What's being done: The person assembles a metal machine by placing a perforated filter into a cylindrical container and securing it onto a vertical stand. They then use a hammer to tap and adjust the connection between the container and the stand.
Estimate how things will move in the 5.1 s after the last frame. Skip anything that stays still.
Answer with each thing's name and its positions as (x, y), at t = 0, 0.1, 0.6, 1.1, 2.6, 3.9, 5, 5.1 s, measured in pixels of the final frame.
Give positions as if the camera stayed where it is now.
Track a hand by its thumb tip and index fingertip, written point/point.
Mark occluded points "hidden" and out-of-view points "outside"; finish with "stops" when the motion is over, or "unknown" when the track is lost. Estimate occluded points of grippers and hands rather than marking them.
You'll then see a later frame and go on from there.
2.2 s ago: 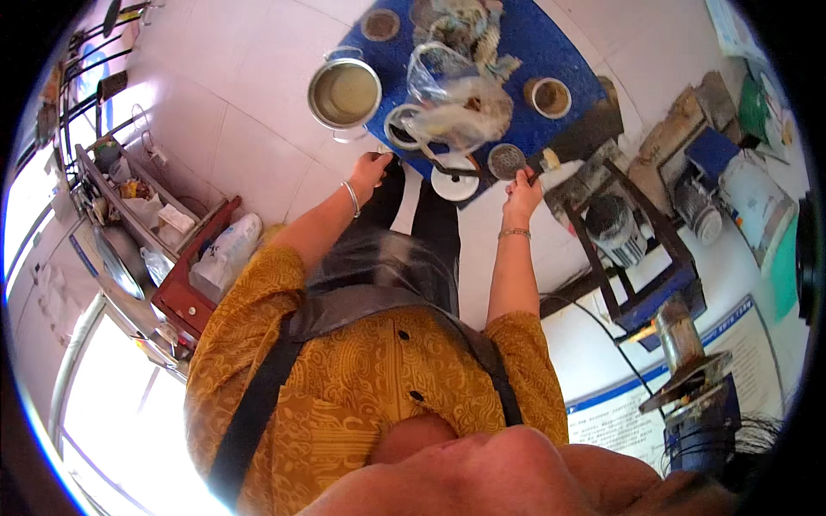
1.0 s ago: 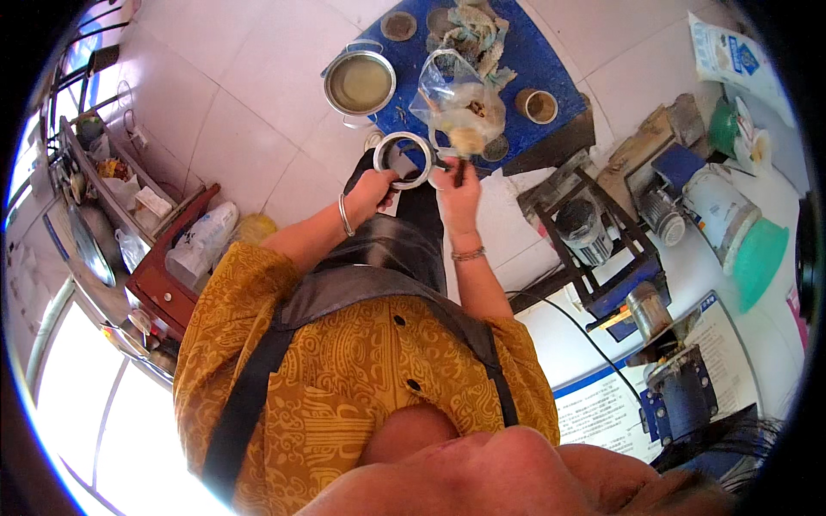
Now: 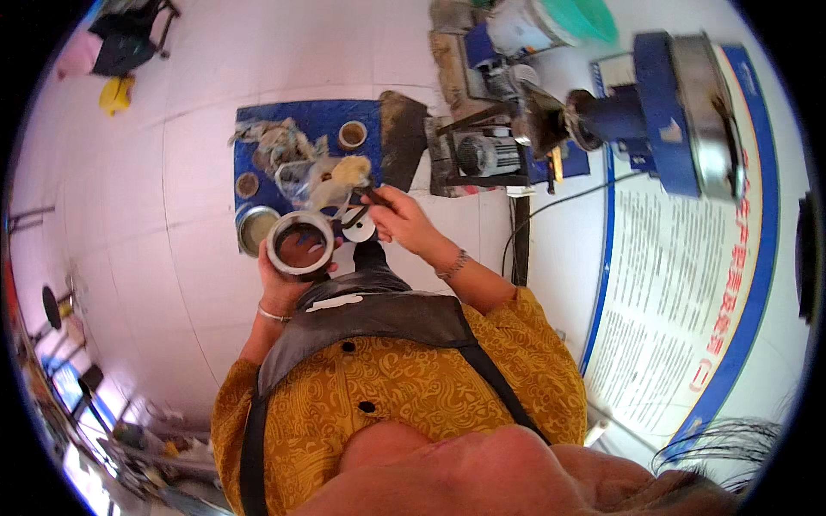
steel cylindrical container: (301, 244) (293, 237) (341, 203) (324, 221) (307, 154) (324, 159) (304, 260) (313, 268)
small brush with dark handle: (357, 179) (407, 162) (366, 215) (344, 242) (344, 144) (375, 160) (355, 128) (351, 133)
left hand: (270, 229)/(314, 216) (264, 223)/(313, 208) (316, 180)/(348, 165) (297, 194)/(329, 182) (268, 163)/(282, 119) (300, 171)/(297, 105) (268, 247)/(306, 230) (280, 254)/(316, 240)
right hand: (373, 210)/(364, 200) (423, 198)/(416, 183) (417, 209)/(391, 193) (393, 226)/(376, 214) (339, 166)/(321, 161) (351, 183)/(337, 163) (371, 138)/(370, 133) (364, 138)/(365, 134)

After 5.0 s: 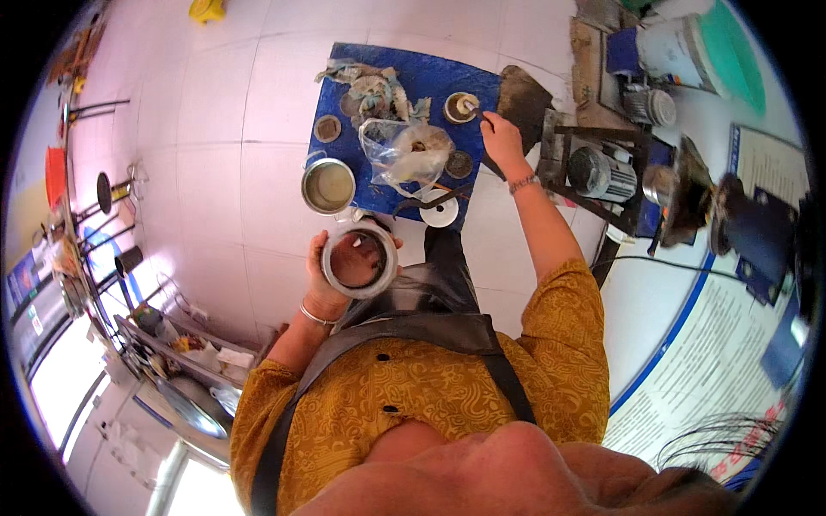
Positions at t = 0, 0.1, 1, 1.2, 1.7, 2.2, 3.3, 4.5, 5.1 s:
steel cylindrical container: (359, 259) (369, 268) (306, 254) (297, 248) (305, 233) (307, 199) (343, 179) (377, 184) (335, 148)
small brush with dark handle: (471, 107) (466, 109) (430, 105) (430, 105) (430, 105) hidden hidden hidden hidden
gray metal disc with square grooves: (327, 128) (327, 128) (328, 133) (331, 130) (319, 131) (250, 200) (319, 280) (377, 288) (161, 485)
left hand: (322, 231)/(373, 221) (336, 238)/(384, 233) (286, 236)/(311, 216) (277, 234)/(299, 213) (283, 217)/(303, 199) (272, 182)/(291, 166) (286, 159)/(318, 140) (305, 152)/(362, 131) (179, 110)/outside
right hand: (487, 122)/(488, 116) (479, 117)/(482, 112) (339, 134)/(323, 123) (343, 133)/(329, 121) (335, 117)/(335, 118) (314, 190)/(293, 184) (421, 250)/(379, 255) (457, 234)/(450, 192) (240, 456)/(157, 491)

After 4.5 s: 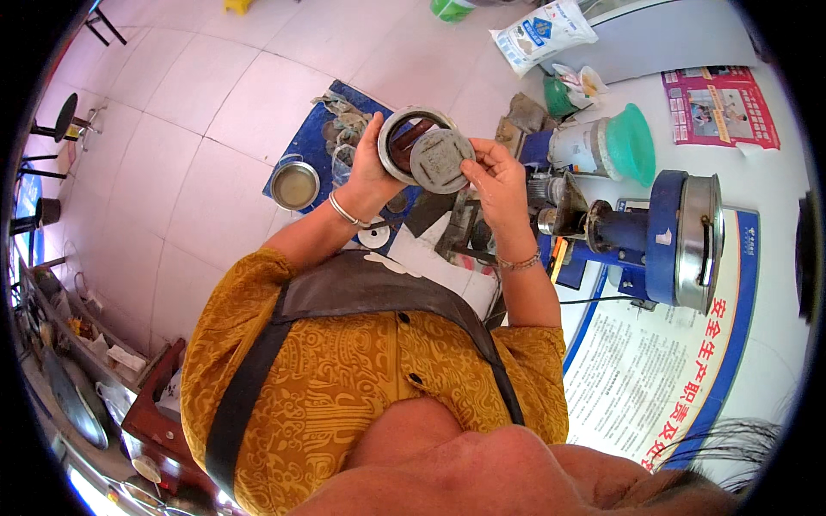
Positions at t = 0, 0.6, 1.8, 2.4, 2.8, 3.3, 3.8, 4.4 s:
steel cylindrical container: (413, 143) (476, 92) (415, 149) (347, 208) (347, 200) (351, 189) (370, 187) (363, 173)
small brush with dark handle: hidden hidden hidden hidden (416, 151) (427, 144) (403, 151) (392, 146)
gray metal disc with square grooves: (441, 160) (459, 97) (414, 151) (346, 209) (346, 201) (352, 190) (374, 188) (367, 174)
left hand: (379, 113)/(419, 113) (417, 47)/(476, 38) (389, 118)/(434, 127) (325, 186)/(356, 195) (325, 180)/(356, 186) (332, 169)/(356, 174) (355, 161)/(379, 171) (348, 149)/(372, 158)
right hand: (465, 161)/(465, 143) (495, 105)/(499, 85) (487, 134)/(480, 141) (396, 165)/(402, 158) (414, 164)/(415, 164) (435, 160)/(430, 163) (396, 186)/(399, 184) (385, 179)/(389, 187)

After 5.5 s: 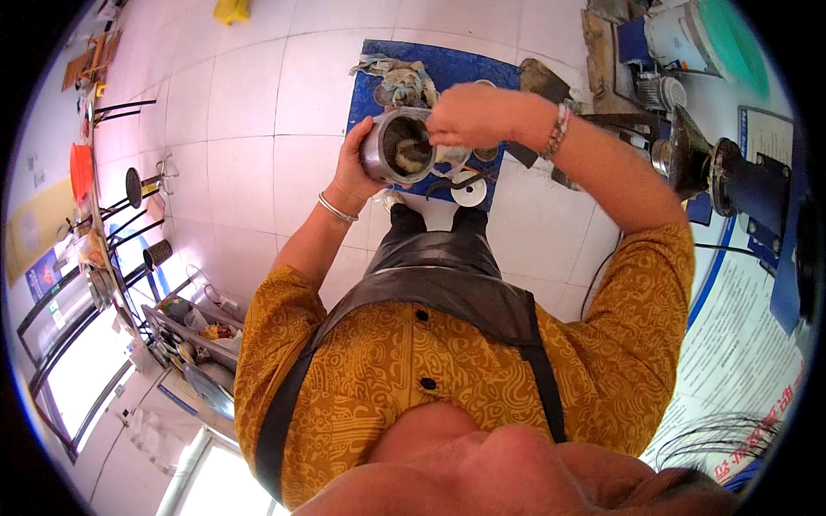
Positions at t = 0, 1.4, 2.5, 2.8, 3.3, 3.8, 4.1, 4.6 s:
steel cylindrical container: (399, 146) (386, 217) (357, 231) (354, 229) (359, 230) (350, 235) (341, 238) (341, 243)
small brush with dark handle: (413, 152) (489, 95) hidden hidden (481, 95) stops
gray metal disc with square grooves: (403, 144) (386, 216) (358, 229) (355, 226) (360, 228) (349, 234) (341, 236) (342, 241)
clear plastic bag with scraps: (450, 154) (450, 154) (430, 128) (434, 124) (421, 131) (468, 127) (461, 153) (422, 164)
left hand: (366, 123)/(403, 115) (359, 198)/(392, 182) (331, 215)/(359, 196) (328, 215)/(355, 195) (329, 217)/(361, 197) (321, 224)/(349, 202) (314, 228)/(340, 205) (315, 230)/(341, 210)
right hand: (434, 141)/(443, 135) (500, 101)/(503, 102) (445, 96)/(442, 102) (479, 91)/(478, 89) (434, 145)/(424, 116) (475, 118)/(469, 117) (474, 139)/(466, 137) (421, 161)/(433, 161)

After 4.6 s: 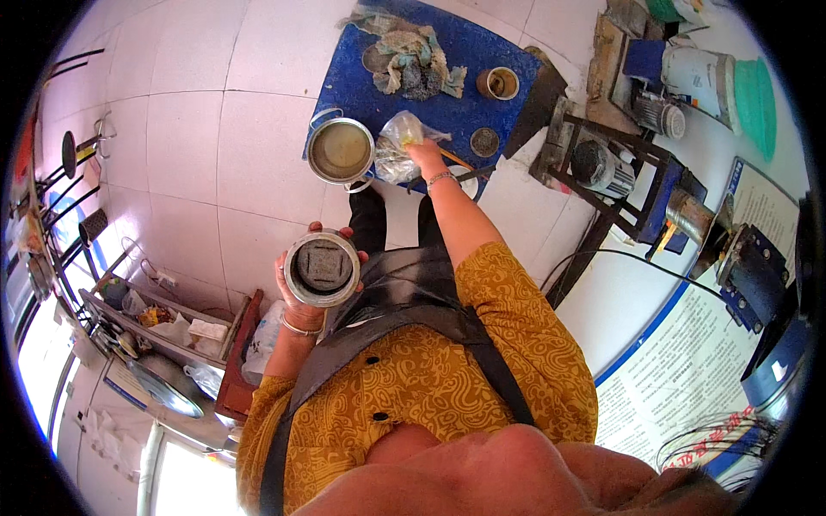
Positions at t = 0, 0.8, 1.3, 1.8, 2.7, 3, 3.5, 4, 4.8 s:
steel cylindrical container: (321, 268) (292, 267) (229, 344) (125, 352) (28, 229) hidden hidden hidden hidden
gray metal disc with square grooves: (323, 266) (293, 270) (230, 345) (126, 352) (28, 229) hidden hidden hidden hidden
left hand: (284, 249)/(321, 221) (250, 243)/(283, 233) (207, 348)/(206, 323) (120, 357)/(108, 337) (26, 243)/(24, 216) unknown
right hand: (404, 145)/(416, 145) (504, 155)/(495, 170) (436, 139)/(437, 149) (309, 114)/(311, 118) (98, 70)/(102, 70) unknown

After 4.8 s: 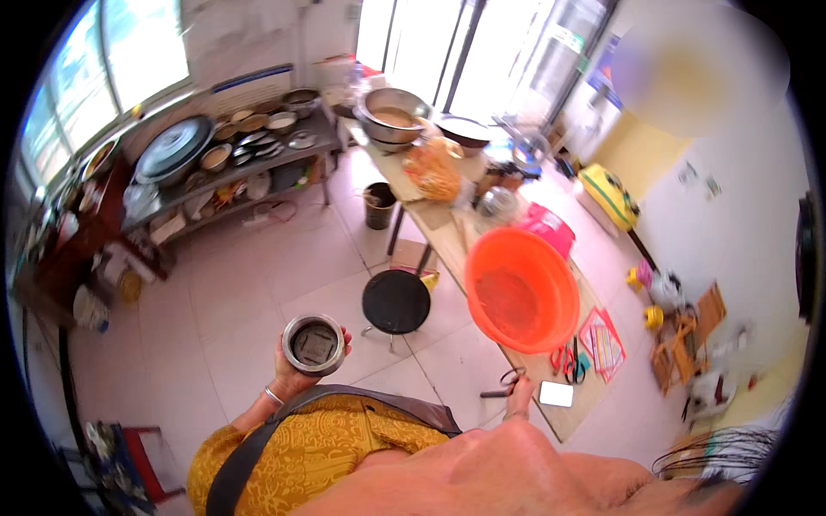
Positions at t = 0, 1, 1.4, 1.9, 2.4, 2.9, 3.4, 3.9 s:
steel cylindrical container: (314, 344) (105, 345) (87, 339) (46, 332) (37, 340) hidden hidden (57, 404)
gray metal disc with square grooves: (314, 344) (106, 347) (88, 340) (47, 333) (37, 340) hidden hidden (57, 404)
black rubber ring: (512, 377) (93, 322) (75, 334) (47, 332) (37, 340) hidden hidden (57, 404)
left hand: (296, 325)/(334, 319) (96, 357)/(98, 339) (80, 350)/(81, 333) (43, 339)/(46, 331) (35, 352)/(35, 344) unknown
right hand: (521, 376)/(517, 380) (101, 313)/(99, 311) (78, 325)/(77, 324) (41, 313)/(40, 313) (35, 329)/(35, 330) unknown

